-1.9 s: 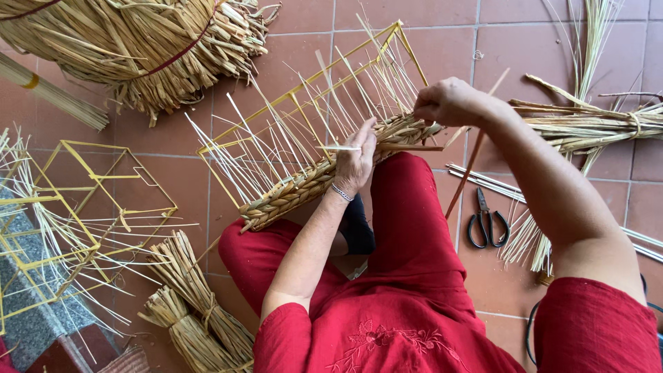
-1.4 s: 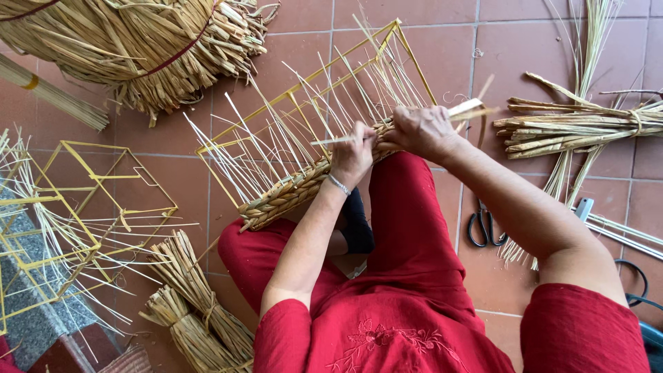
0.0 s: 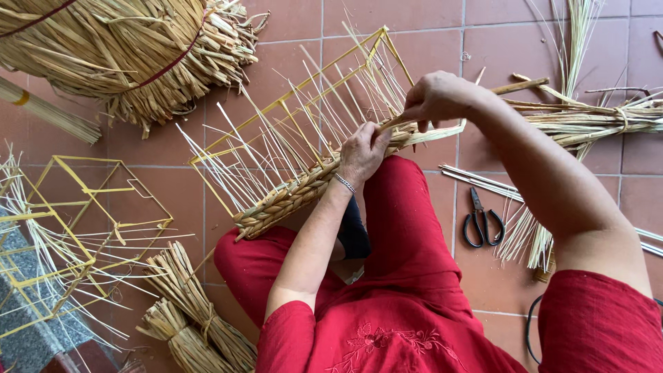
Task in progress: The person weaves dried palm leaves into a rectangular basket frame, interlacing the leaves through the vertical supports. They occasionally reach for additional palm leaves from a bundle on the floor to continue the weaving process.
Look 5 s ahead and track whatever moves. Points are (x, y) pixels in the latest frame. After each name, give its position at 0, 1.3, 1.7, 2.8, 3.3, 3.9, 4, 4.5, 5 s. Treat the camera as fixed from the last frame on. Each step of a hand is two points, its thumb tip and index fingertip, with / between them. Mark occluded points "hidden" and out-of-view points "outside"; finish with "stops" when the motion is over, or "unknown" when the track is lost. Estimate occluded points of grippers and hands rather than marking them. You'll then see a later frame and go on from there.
yellow wire basket frame with woven palm leaves: (307, 143) (306, 148) (307, 148) (304, 146) (302, 150) (301, 153) (302, 152) (298, 156) (303, 151)
left hand: (389, 133)/(380, 133) (385, 130)/(388, 124) (396, 151)/(394, 130) (382, 124)/(372, 110) (388, 127)/(394, 117) (395, 132)/(397, 124) (396, 131)/(398, 123) (399, 129)/(392, 135) (395, 134)/(389, 111)
right hand: (405, 117)/(411, 118) (418, 147)/(419, 141) (412, 122)/(411, 115) (419, 142)/(423, 124) (427, 132)/(432, 128) (417, 105)/(419, 105) (415, 99)/(415, 102) (423, 119)/(425, 117) (410, 111)/(415, 104)

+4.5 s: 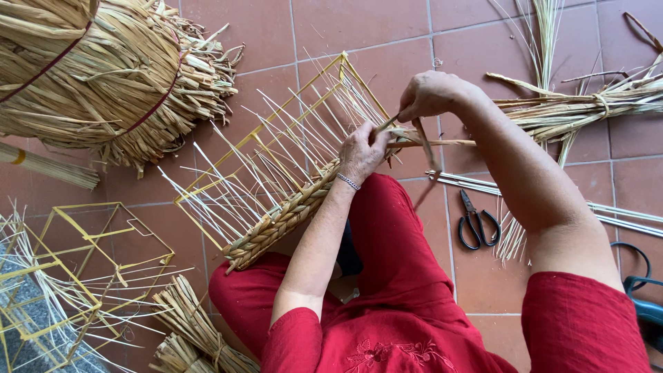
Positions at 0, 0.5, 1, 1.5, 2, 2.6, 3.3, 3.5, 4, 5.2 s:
yellow wire basket frame with woven palm leaves: (288, 169) (291, 164) (291, 162) (286, 163) (293, 150) (293, 153) (294, 145) (290, 144) (292, 148) (289, 155)
single dried palm leaf strip: hidden hidden hidden hidden hidden (539, 102) (518, 119) (466, 117) (465, 119) (383, 100)
left hand: (384, 131)/(379, 137) (380, 136)/(372, 115) (380, 137)/(377, 121) (376, 127)/(373, 125) (370, 138)/(369, 134) (368, 140)/(365, 135) (376, 152)/(379, 151) (379, 154)/(382, 152) (380, 137)/(374, 129) (390, 130)/(389, 127)
right hand: (405, 119)/(407, 117) (390, 113)/(394, 105) (399, 118)/(415, 110) (395, 124)/(413, 125) (468, 119)/(464, 117) (463, 99)/(463, 97) (426, 128)/(432, 120) (393, 142)/(401, 133) (393, 142)/(402, 131) (395, 117)/(385, 112)

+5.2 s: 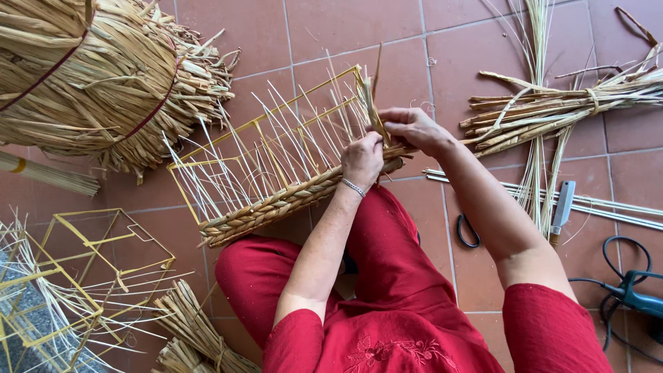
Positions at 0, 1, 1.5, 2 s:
yellow wire basket frame with woven palm leaves: (282, 164) (280, 159) (258, 154) (299, 75)
single dried palm leaf strip: (373, 109) (417, 131) (398, 119) (341, 93)
left hand: (380, 138)/(380, 135) (386, 130)/(379, 139) (350, 119)/(347, 131) (231, 141)/(228, 159)
right hand: (385, 126)/(375, 121) (457, 98)/(448, 106) (422, 130)/(408, 141) (385, 129)/(411, 131)

